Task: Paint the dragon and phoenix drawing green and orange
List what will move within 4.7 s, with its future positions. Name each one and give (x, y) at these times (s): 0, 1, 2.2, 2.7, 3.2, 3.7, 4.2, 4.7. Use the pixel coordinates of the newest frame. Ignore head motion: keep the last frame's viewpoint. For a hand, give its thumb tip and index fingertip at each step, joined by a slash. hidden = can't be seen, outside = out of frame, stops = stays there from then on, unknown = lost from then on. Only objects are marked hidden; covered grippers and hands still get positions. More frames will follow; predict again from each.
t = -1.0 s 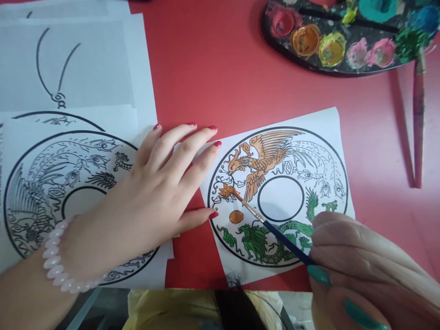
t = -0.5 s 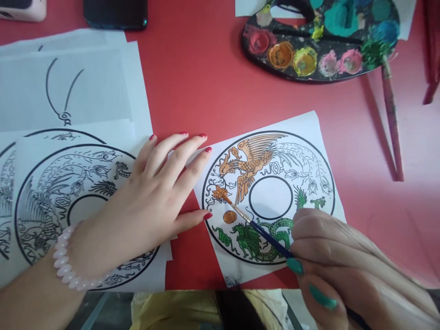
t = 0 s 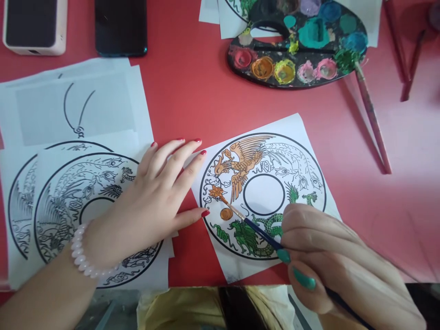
blue-handled paintbrush: (283, 252) (282, 255) (275, 255) (268, 255) (267, 256) (264, 256) (262, 258) (261, 261)
right hand: (291, 250)/(292, 274) (290, 250)/(290, 274) (282, 253)/(284, 280) (270, 256)/(275, 279) (271, 259)/(274, 280) (267, 252)/(274, 277) (268, 260)/(274, 287) (240, 256)/(266, 290)

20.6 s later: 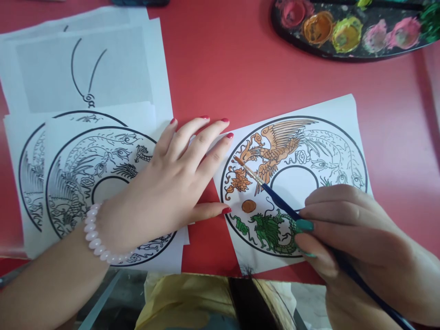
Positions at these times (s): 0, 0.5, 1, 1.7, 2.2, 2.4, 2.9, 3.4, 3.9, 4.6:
blue-handled paintbrush: hidden hidden hidden (339, 255) outside hidden (439, 277) (410, 289) (439, 304) (414, 318)
dragon and phoenix sheet, partly painted green and orange: (294, 188) (293, 188) (297, 189) (299, 192) (299, 196) (296, 196) (289, 200) (300, 246) (292, 238) (290, 232)
left hand: (232, 202)/(238, 140) (234, 205)/(238, 140) (236, 209)/(236, 138) (232, 211)/(231, 139) (230, 204)/(233, 140) (223, 196)/(235, 136) (215, 179)/(244, 135) (202, 230)/(219, 200) (218, 245)/(222, 212) (217, 241)/(220, 206)

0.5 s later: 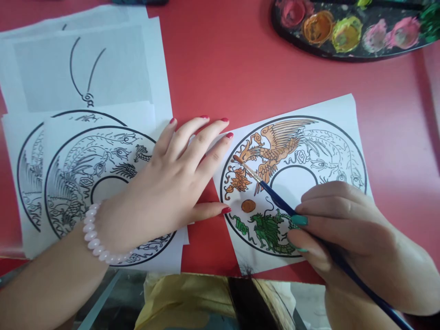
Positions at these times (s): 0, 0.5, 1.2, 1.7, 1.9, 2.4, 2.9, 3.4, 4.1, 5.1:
blue-handled paintbrush: hidden hidden (339, 255) outside hidden (439, 277) (409, 289) (438, 304) (413, 318) (405, 314)
dragon and phoenix sheet, partly painted green and orange: (294, 188) (297, 189) (299, 192) (300, 196) (296, 196) (289, 200) (299, 246) (292, 238) (290, 232) (291, 234)
left hand: (234, 204)/(238, 140) (236, 209)/(236, 138) (232, 211)/(231, 138) (230, 204)/(233, 140) (223, 196)/(235, 136) (215, 178)/(244, 135) (201, 230)/(219, 200) (218, 245)/(222, 212) (217, 241)/(220, 206) (216, 242)/(223, 209)

